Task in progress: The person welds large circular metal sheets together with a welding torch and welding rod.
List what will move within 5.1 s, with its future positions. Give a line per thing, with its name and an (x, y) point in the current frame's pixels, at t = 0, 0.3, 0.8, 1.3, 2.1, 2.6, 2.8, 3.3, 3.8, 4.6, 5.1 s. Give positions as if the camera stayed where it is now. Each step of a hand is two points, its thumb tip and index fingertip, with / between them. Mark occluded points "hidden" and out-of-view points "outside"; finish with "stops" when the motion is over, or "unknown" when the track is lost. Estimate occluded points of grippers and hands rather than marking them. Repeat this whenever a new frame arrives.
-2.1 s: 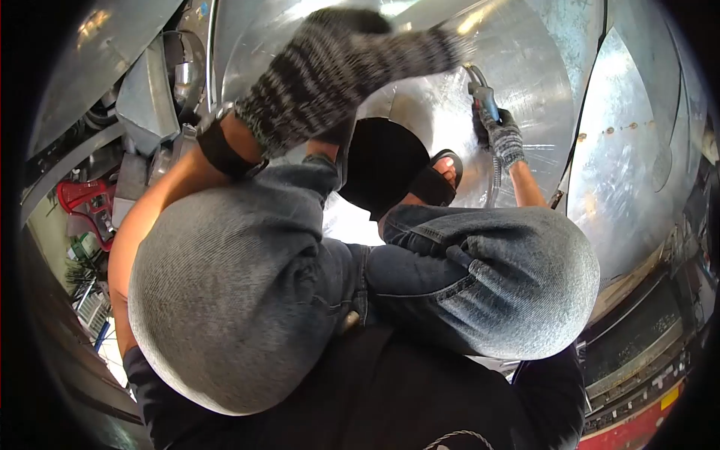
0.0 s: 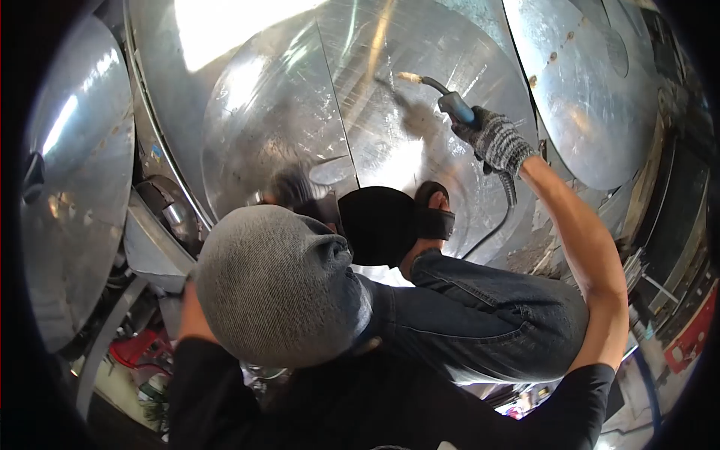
welding torch with blue handle: (453, 105) (441, 100) (451, 108) (410, 103) (432, 119) (434, 121) (426, 123) (422, 132) (406, 198) (399, 194) (393, 195)
flat rectangular metal strip: (324, 207) (325, 187) (326, 147) (326, 156) (324, 170) stops
left hand: (312, 170)/(308, 158) (333, 149)/(324, 147) (341, 133)/(319, 137) (334, 149)/(320, 157) (320, 156)/(314, 157) (319, 155)/(310, 158) (318, 150)/(308, 164) (318, 155)/(311, 163) stops
right hand: (455, 125)/(467, 125) (442, 120)/(454, 121) (453, 127)/(464, 127) (415, 123)/(428, 117) (440, 144)/(450, 134) (438, 146)/(446, 133) (432, 147)/(442, 135) (428, 162)/(434, 143) (415, 220)/(427, 197) (415, 218)/(416, 191) (410, 219)/(414, 195)

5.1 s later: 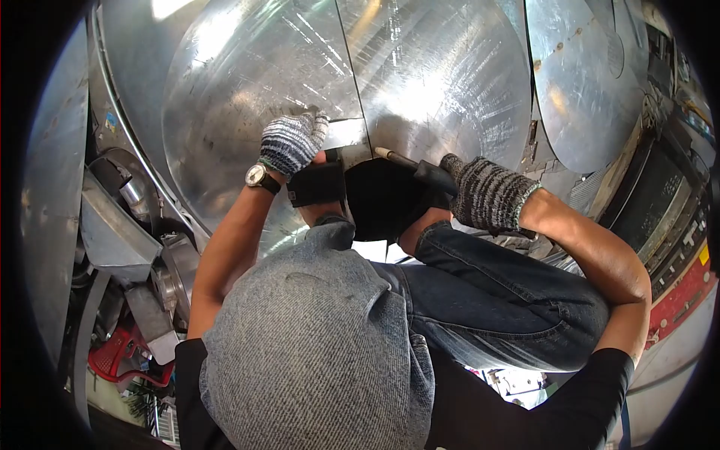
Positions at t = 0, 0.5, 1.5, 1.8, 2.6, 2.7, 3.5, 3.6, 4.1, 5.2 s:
welding torch with blue handle: (431, 174) (434, 172) (421, 180) (422, 178) (422, 185) (422, 185) (422, 178) (421, 178) (426, 171) (493, 124)
flat rectangular metal strip: (336, 134) (335, 127) (335, 131) (335, 130) (335, 129) (335, 130) (334, 131) (335, 131) (336, 131) (358, 15)
left hand: (323, 120)/(309, 123) (323, 109)/(312, 108) (322, 115)/(311, 111) (323, 110)/(308, 119) (323, 113)/(311, 112) (323, 112)/(311, 111) (324, 109)/(304, 122) (325, 110)/(305, 122) (324, 117)/(313, 115) (331, 28)/(316, 14)
right hand: (452, 204)/(453, 175) (456, 198)/(453, 164) (447, 205)/(445, 175) (441, 204)/(446, 180) (449, 209)/(443, 181) (448, 206)/(446, 181) (441, 205)/(448, 176) (443, 207)/(443, 178) (455, 196)/(454, 174) (511, 153)/(505, 127)

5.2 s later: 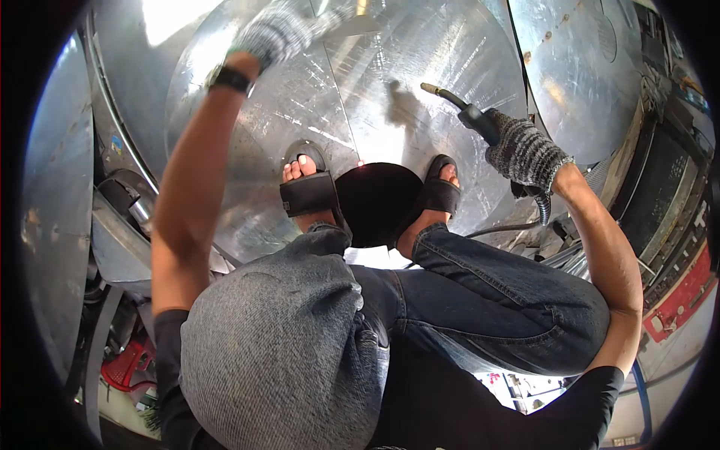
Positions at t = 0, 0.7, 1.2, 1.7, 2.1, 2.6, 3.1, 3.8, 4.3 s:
welding torch with blue handle: (475, 118) (438, 134) (416, 156) (421, 131) (411, 145) (406, 159) stops
flat rectangular metal strip: (332, 27) (314, 59) (265, 68) (156, 62) (142, 140) (306, 200) (286, 206) (275, 194) (279, 204)
left hand: (307, 43)/(293, 31) (329, 72)/(298, 74) (290, 82)/(297, 83) (169, 87)/(230, 83) (58, 228)/(71, 192) (299, 183)/(302, 130) (292, 194)/(287, 149) (280, 192)/(265, 146) (261, 199)/(239, 151)
right hand: (496, 146)/(488, 121) (463, 162)/(454, 130) (442, 181)/(438, 159) (450, 153)/(441, 142) (445, 153)/(435, 141) (442, 173)/(431, 154) (446, 180)/(433, 154) (440, 187)/(438, 160) (450, 195)/(435, 156)

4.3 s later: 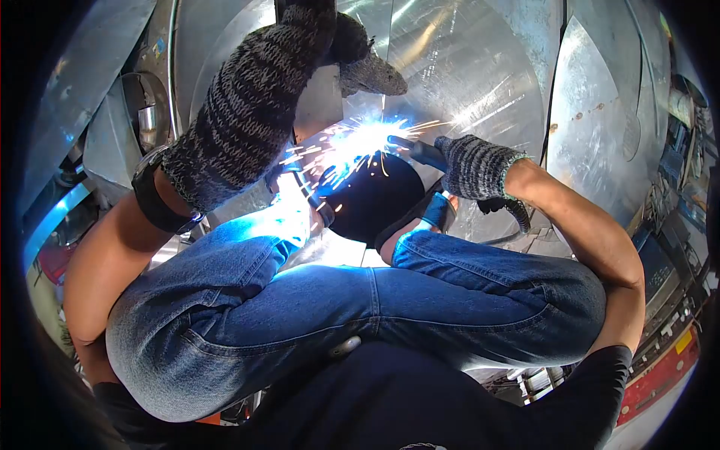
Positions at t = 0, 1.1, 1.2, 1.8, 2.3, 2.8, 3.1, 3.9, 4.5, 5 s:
flat rectangular metal strip: (318, 90) (281, 73) (284, 85) (288, 69) (304, 127) (296, 149) (294, 148) stops
left hand: (302, 83)/(321, 23) (297, 108)/(314, 104) (303, 119)/(318, 118) (311, 108)/(318, 81) (317, 157)/(327, 133) (295, 173)/(305, 153) (297, 167)/(304, 148) (299, 165)/(300, 151) (294, 161)/(292, 151) (291, 158)/(287, 151)
right hand: (452, 196)/(449, 159) (455, 185)/(448, 162) (455, 185)/(448, 164) (452, 176)/(451, 150) stops

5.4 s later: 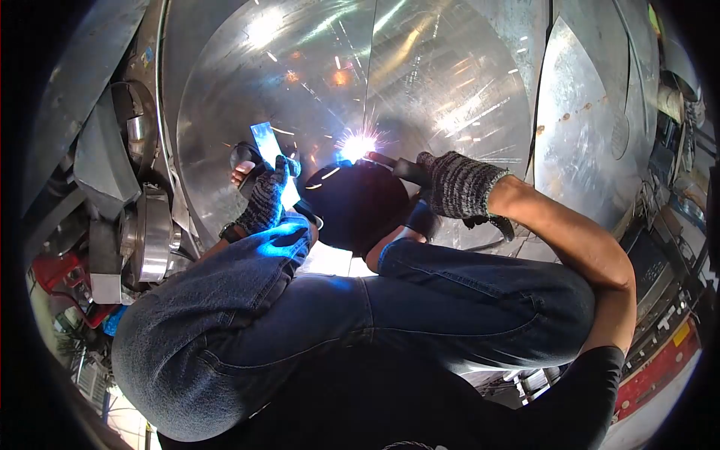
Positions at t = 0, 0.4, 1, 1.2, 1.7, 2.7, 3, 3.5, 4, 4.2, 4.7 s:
welding torch with blue handle: (409, 171) (410, 169) (411, 173) (412, 170) (421, 163) (462, 113) (502, 135) (514, 171) (543, 156) (561, 160) (550, 159)
flat rectangular metal strip: (273, 161) (273, 160) (271, 156) (271, 158) (270, 158) (277, 57) (339, 61) (348, 42) (300, 64) (267, 83) (305, 64)
left hand: (272, 174)/(266, 171) (269, 183)/(264, 177) (269, 182)/(265, 173) (270, 183)/(267, 173) (273, 175)/(270, 161) (299, 63)/(298, 74) (357, 71)/(325, 69) (360, 31)/(336, 33) (321, 74)/(305, 82) (281, 97)/(263, 99) (322, 85)/(307, 82)
right hand: (431, 192)/(425, 172) (430, 197)/(431, 173) (432, 197)/(430, 175) (434, 196)/(430, 174) (437, 190)/(433, 166) (469, 138)/(478, 128) (500, 159)/(510, 148) (503, 184)/(512, 173) (536, 183)/(540, 175) (554, 181)/(560, 174) (547, 179)/(549, 176)

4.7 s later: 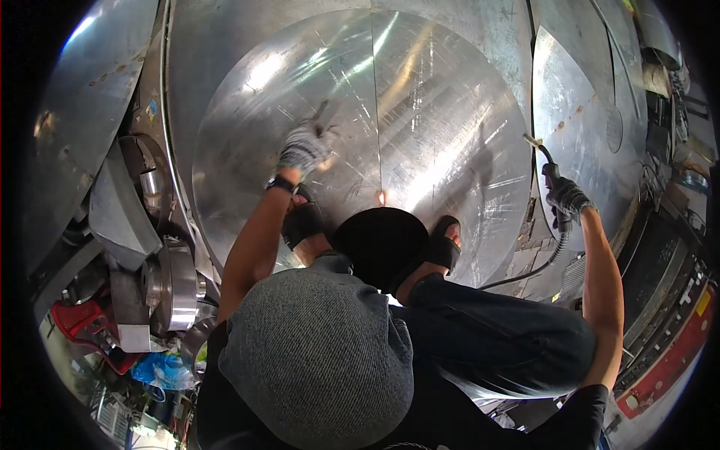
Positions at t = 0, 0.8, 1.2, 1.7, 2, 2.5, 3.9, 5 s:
welding torch with blue handle: (551, 175) (533, 169) (526, 170) (509, 210) (478, 224) (467, 220) (486, 222) hidden
flat rectangular metal strip: (317, 118) (368, 116) (340, 138) (260, 170) (244, 126) (317, 23) (341, 201) (86, 116)
left hand: (337, 138)/(321, 135) (376, 129)/(351, 121) (341, 143)/(317, 144) (308, 127)/(297, 132) (282, 94)/(272, 102) (313, 30)/(304, 14) (338, 225)/(326, 197) (71, 146)/(76, 132)
right hand: (551, 195)/(552, 191) (533, 196)/(534, 195) (530, 199)/(534, 200) (503, 230)/(506, 225) (486, 196)/(490, 189) (473, 214)/(477, 204) (468, 239)/(489, 235) unknown

